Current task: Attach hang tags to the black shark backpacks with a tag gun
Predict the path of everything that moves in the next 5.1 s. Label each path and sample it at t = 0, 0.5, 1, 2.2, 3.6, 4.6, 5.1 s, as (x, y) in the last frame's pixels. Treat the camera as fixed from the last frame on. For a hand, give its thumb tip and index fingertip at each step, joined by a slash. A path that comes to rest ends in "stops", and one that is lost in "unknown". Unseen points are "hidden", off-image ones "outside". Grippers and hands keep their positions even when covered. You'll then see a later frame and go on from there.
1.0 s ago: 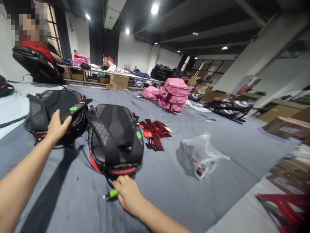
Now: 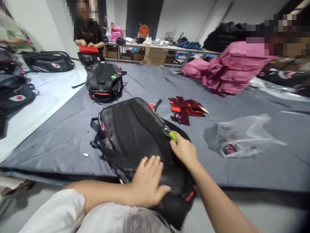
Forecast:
green pen-shaped tool: (172, 135) (176, 143) (176, 162) (164, 126) (160, 128) (161, 127) (159, 148)
black shark backpack: (143, 154) (139, 164) (140, 171) (120, 124) (126, 120) (122, 122) (139, 129)
left hand: (170, 187)/(163, 164) (148, 129)/(147, 121) (126, 136)/(114, 129) (140, 140)/(139, 140) (142, 140)/(139, 139) (141, 139)/(138, 138) (133, 143)/(129, 139)
right hand: (173, 138)/(172, 130) (175, 143)/(173, 136) (169, 155)/(168, 150) (151, 125)/(150, 127) (147, 128)/(147, 133) (147, 128)/(147, 131) (150, 142)/(149, 134)

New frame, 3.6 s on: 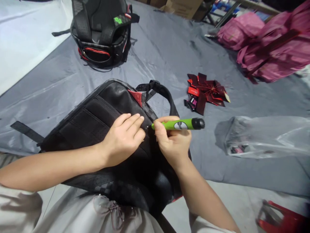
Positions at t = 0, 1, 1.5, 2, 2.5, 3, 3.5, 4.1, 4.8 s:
green pen-shaped tool: (178, 125) (180, 124) (171, 160) (135, 206) (158, 222) (151, 194) (161, 147) (155, 142) (179, 166)
black shark backpack: (119, 146) (116, 148) (108, 160) (64, 182) (130, 208) (130, 175) (129, 167) (127, 164) (127, 161)
left hand: (145, 136)/(140, 133) (144, 135)/(140, 132) (132, 140)/(127, 133) (94, 191)/(87, 184) (145, 181)/(154, 176) (135, 143)/(167, 125) (139, 141)/(160, 118) (135, 136)/(154, 115) (128, 132)/(147, 108)
right hand: (156, 121)/(154, 128) (157, 121)/(155, 125) (157, 143)/(160, 138) (125, 195)/(131, 201) (150, 190)/(157, 209) (141, 174)/(142, 179) (143, 148)/(162, 131) (144, 146)/(154, 125) (159, 156)/(165, 139)

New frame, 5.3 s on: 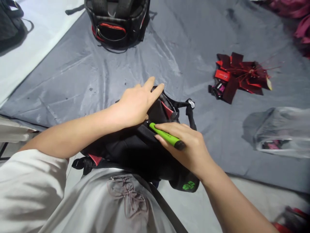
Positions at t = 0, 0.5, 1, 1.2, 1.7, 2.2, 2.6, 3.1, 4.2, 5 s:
green pen-shaped tool: (166, 136) (163, 137) (165, 139) (164, 140) (161, 138) (165, 139) (166, 101) (109, 94) (98, 87) (112, 100)
black shark backpack: (138, 144) (138, 141) (138, 141) (138, 140) (138, 140) (138, 141) (143, 151) (125, 158) (122, 152) (119, 150)
left hand: (146, 116)/(165, 84) (146, 115)/(163, 86) (146, 114)/(163, 87) (145, 113)/(162, 88) (145, 113)/(162, 88) (145, 114)/(162, 87) (139, 116)/(158, 82) (91, 125)/(91, 92) (89, 120)/(95, 109) (86, 121)/(93, 92)
right hand: (159, 136)/(155, 129) (158, 137)/(153, 129) (157, 136)/(154, 130) (156, 136)/(153, 129) (154, 135)/(152, 129) (159, 140)/(160, 134) (147, 123)/(152, 104) (106, 123)/(101, 104) (98, 118)/(92, 98) (109, 126)/(98, 105)

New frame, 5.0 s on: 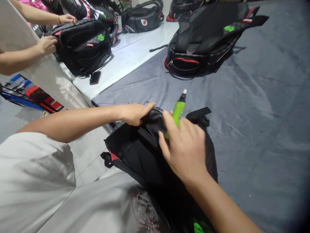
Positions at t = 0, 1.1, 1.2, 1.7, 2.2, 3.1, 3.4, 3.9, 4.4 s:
green pen-shaped tool: (178, 114) (150, 137) (148, 136) (150, 138) stops
black shark backpack: (157, 162) (155, 160) (155, 159) (154, 158) stops
right hand: (162, 133)/(164, 113) (150, 138)/(148, 129) (149, 138)/(147, 129) (151, 138)/(148, 130) stops

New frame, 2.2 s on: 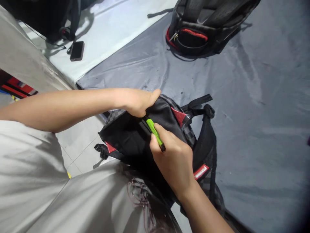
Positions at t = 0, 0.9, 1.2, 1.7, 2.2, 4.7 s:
green pen-shaped tool: (155, 134) (154, 132) (156, 134) (154, 132) (155, 132) outside
right hand: (156, 133)/(152, 122) (155, 133)/(151, 121) (155, 133)/(152, 121) (155, 134)/(151, 122) (156, 133)/(151, 122) outside

